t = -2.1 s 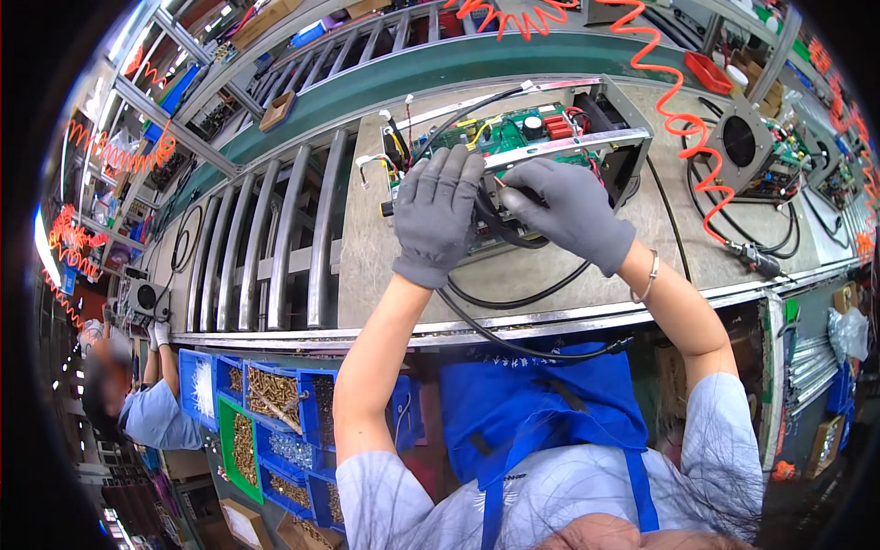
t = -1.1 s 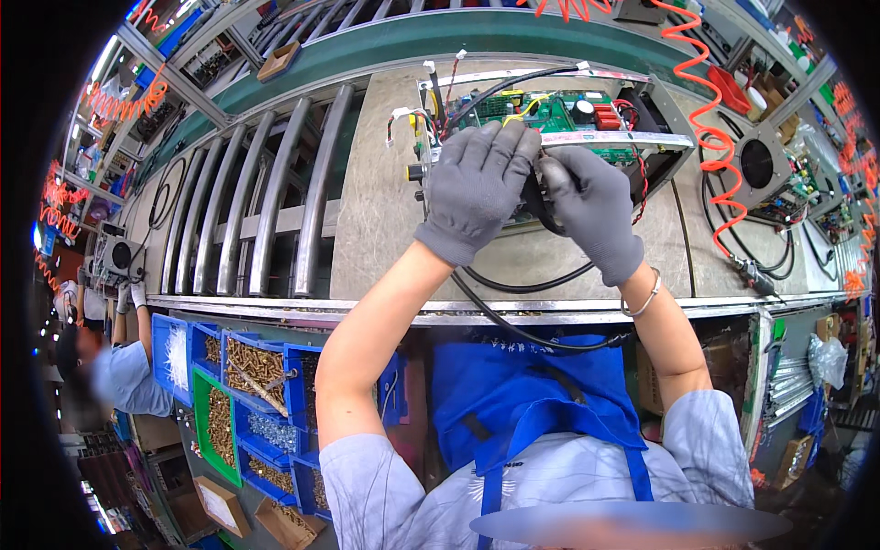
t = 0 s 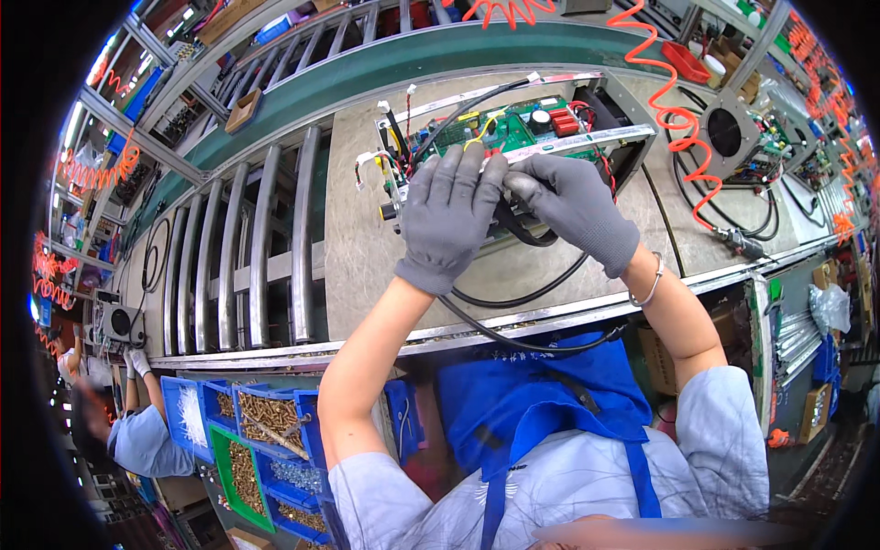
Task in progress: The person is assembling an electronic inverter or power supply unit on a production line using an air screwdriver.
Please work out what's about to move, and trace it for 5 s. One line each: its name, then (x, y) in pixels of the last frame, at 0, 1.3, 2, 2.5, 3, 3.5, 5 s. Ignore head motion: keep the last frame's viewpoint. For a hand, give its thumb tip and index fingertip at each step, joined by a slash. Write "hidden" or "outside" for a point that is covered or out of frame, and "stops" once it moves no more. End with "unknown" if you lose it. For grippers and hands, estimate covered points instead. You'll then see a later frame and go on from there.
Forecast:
air screwdriver: (743, 243) (728, 253) (683, 361) (656, 366) (669, 361) (651, 387) (619, 345)
left hand: (483, 193)/(496, 152) (469, 200)/(486, 164) (480, 188)/(500, 152) (483, 187)/(505, 151) (486, 186)/(504, 151) (486, 184)/(506, 149) (546, 281)/(573, 256)
right hand: (510, 178)/(512, 177) (736, 231)/(734, 233) (685, 351)/(628, 320) (661, 331)/(626, 317) (685, 258)/(632, 300) (667, 259)/(623, 304) (603, 343)/(573, 302)

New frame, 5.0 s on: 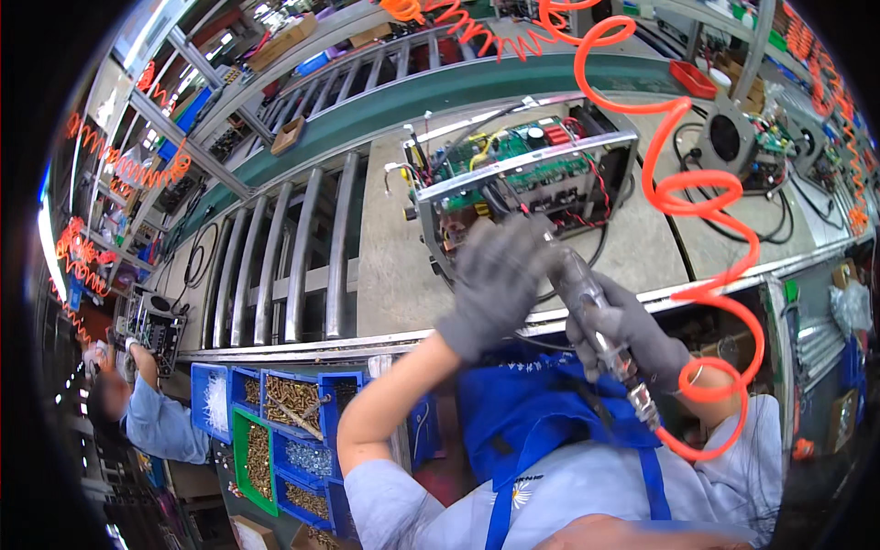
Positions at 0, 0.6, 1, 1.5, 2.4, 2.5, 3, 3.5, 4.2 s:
air screwdriver: (588, 305) (624, 316) (611, 259) (602, 237) (612, 249) (623, 242) (639, 208) (602, 192) (648, 168)
left hand: (538, 269)/(556, 242) (602, 324)/(599, 294) (368, 411)/(346, 389) (321, 500)/(314, 501) (343, 449)/(344, 442) (342, 446)/(343, 436) (331, 435)/(327, 427) (423, 312)/(436, 298) (460, 236)/(482, 248)
right hand: (583, 315)/(563, 287) (603, 322)/(619, 251) (571, 283)/(564, 242) (561, 274)/(554, 248) (558, 271)/(558, 258) (562, 270)/(561, 249) (600, 251)/(588, 211) (616, 207)/(598, 167) (668, 202)/(647, 142)

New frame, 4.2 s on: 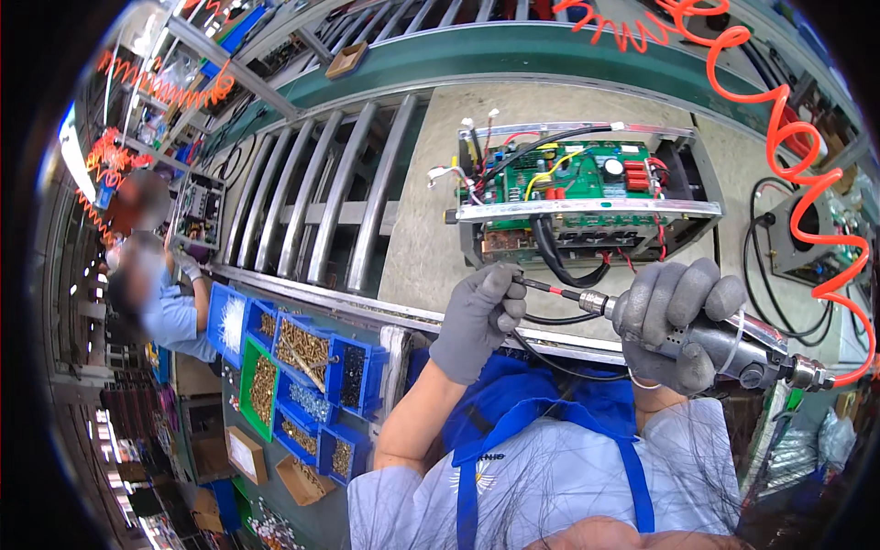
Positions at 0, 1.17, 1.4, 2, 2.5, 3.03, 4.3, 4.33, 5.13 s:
air screwdriver: (701, 337) (769, 318) (684, 269) (603, 227) (500, 69) (423, 68) (711, 402) (718, 402) (778, 395)
left hand: (496, 264)/(516, 274) (524, 225)/(535, 219) (501, 225)/(513, 243) (489, 225)/(476, 229) (502, 221)/(477, 204) (506, 223)/(478, 209) (539, 278)/(558, 276) (541, 276)/(561, 274) (590, 259)/(610, 271)
right hand: (694, 386)/(719, 304) (797, 342)/(819, 296) (695, 299)/(703, 177) (576, 225)/(559, 114) (427, 113)/(410, 64) (381, 80)/(374, 69) (688, 426)/(747, 358) (695, 426)/(752, 358) (760, 408)/(812, 356)

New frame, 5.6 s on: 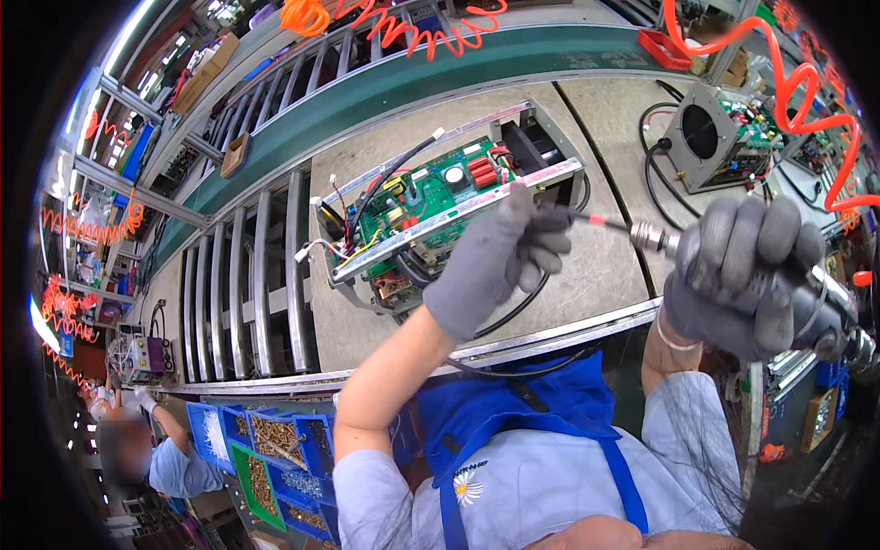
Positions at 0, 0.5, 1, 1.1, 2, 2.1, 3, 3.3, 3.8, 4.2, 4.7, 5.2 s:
air screwdriver: (763, 282) (713, 113) (628, 59) (629, 60) (625, 151) (556, 237) (445, 369) (470, 362) (544, 331) (648, 329) (641, 321) (624, 330)
left hand: (536, 197)/(552, 219) (568, 187)/(563, 168) (568, 186)/(570, 175) (567, 187)/(566, 175) (529, 242)/(500, 168) (477, 304)/(450, 261) (279, 481)/(290, 468) (288, 471)/(282, 456) (307, 471)/(302, 469) (301, 471)/(296, 473) (233, 467)/(239, 466) (439, 216)/(452, 210)
right hand: (774, 311)/(809, 240) (688, 94)/(673, 42) (623, 18)/(608, 0) (612, 19)/(605, 10) (520, 191)/(492, 193) (493, 247)/(472, 261) (446, 378)/(436, 350) (461, 365)/(450, 339) (570, 369)/(515, 306) (663, 361)/(624, 290) (646, 346)/(615, 280) (638, 334)/(603, 311)

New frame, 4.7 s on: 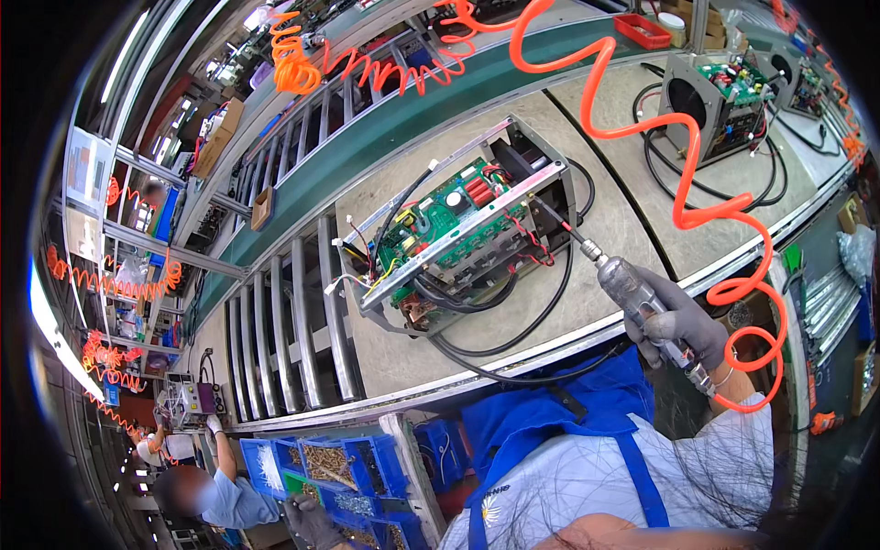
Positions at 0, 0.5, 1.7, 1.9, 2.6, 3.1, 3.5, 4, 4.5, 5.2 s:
air screwdriver: (646, 309) (630, 321) (621, 332) (624, 335) (592, 370) (558, 367) (553, 368) (541, 383) (535, 389) (529, 385)
left hand: (288, 499)/(294, 497) (432, 247)/(447, 239) (511, 193)/(524, 184) (513, 195)/(526, 183) (401, 175)/(417, 152) (400, 247)/(413, 232) (418, 253)/(424, 239) (427, 246)/(436, 234) (428, 244)/(435, 233) (417, 248)/(429, 236)
right hand: (651, 334)/(617, 274) (644, 324)/(608, 306) (631, 339)/(594, 305) (617, 339)/(593, 298) (581, 403)/(556, 337) (531, 406)/(521, 339) (531, 401)/(517, 343) (528, 397)/(499, 371) (497, 405)/(493, 369) (492, 407)/(490, 365)

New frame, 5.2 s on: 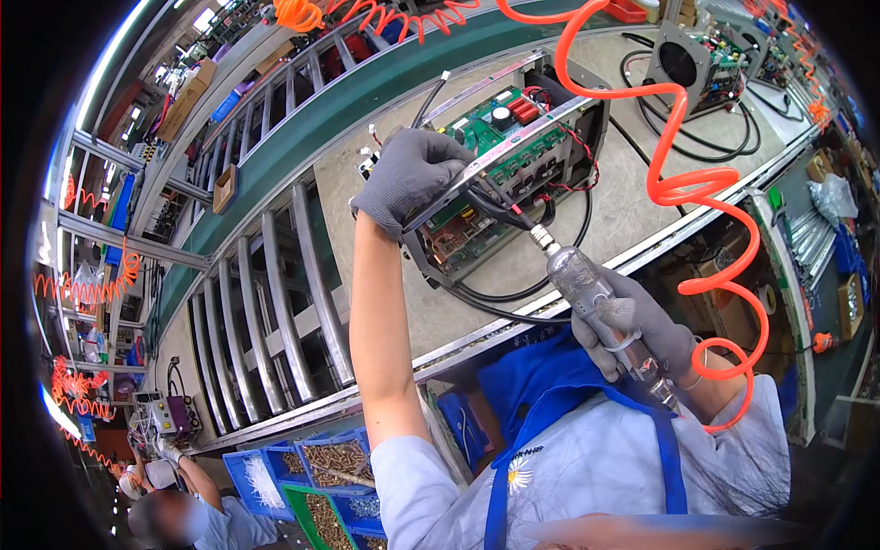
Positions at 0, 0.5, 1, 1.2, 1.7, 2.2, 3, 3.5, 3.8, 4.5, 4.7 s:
air screwdriver: (595, 305) (593, 309) (718, 239) (737, 181) (726, 171) (726, 168) (726, 168) (726, 168) (726, 168) (639, 214) (591, 244)
inverter unit with top rails: (488, 165) (486, 167) (484, 169) (484, 169) (484, 169) (486, 165) (330, 255) (261, 309) (271, 291) stops
inverter unit with fan panel: (697, 71) (697, 71) (697, 71) (697, 71) (697, 71) (697, 71) (697, 71) (697, 71) (698, 71) (646, 76) (609, 85)
grey pallet board: (502, 268) (502, 268) (502, 268) (502, 268) (502, 268) (505, 252) (406, 257) (293, 276) (315, 245) stops
grey pallet board: (685, 135) (685, 135) (685, 135) (685, 135) (685, 135) (685, 135) (685, 135) (685, 135) (685, 135) (644, 138) (621, 152)
black power cord: (506, 315) (506, 315) (506, 315) (515, 313) (557, 279) (559, 246) (401, 282) stops
left hand: (457, 168)/(467, 158) (451, 170)/(462, 160) (412, 169)/(412, 144) (556, 321)/(567, 299) (560, 300)/(567, 276) (559, 250)/(551, 238) (438, 221)/(386, 247) (285, 310)/(287, 320) (386, 241)/(352, 248) (567, 170)/(551, 139) (532, 187)/(510, 160)
right hand: (602, 310)/(563, 283) (599, 302)/(558, 287) (722, 200)/(709, 210) (726, 153)/(724, 162) (731, 164)/(734, 162) (593, 194)/(588, 144) (452, 264)/(434, 222) (679, 144)/(697, 121) (686, 102)/(696, 96) (622, 174)/(619, 134) (615, 238)/(594, 207)

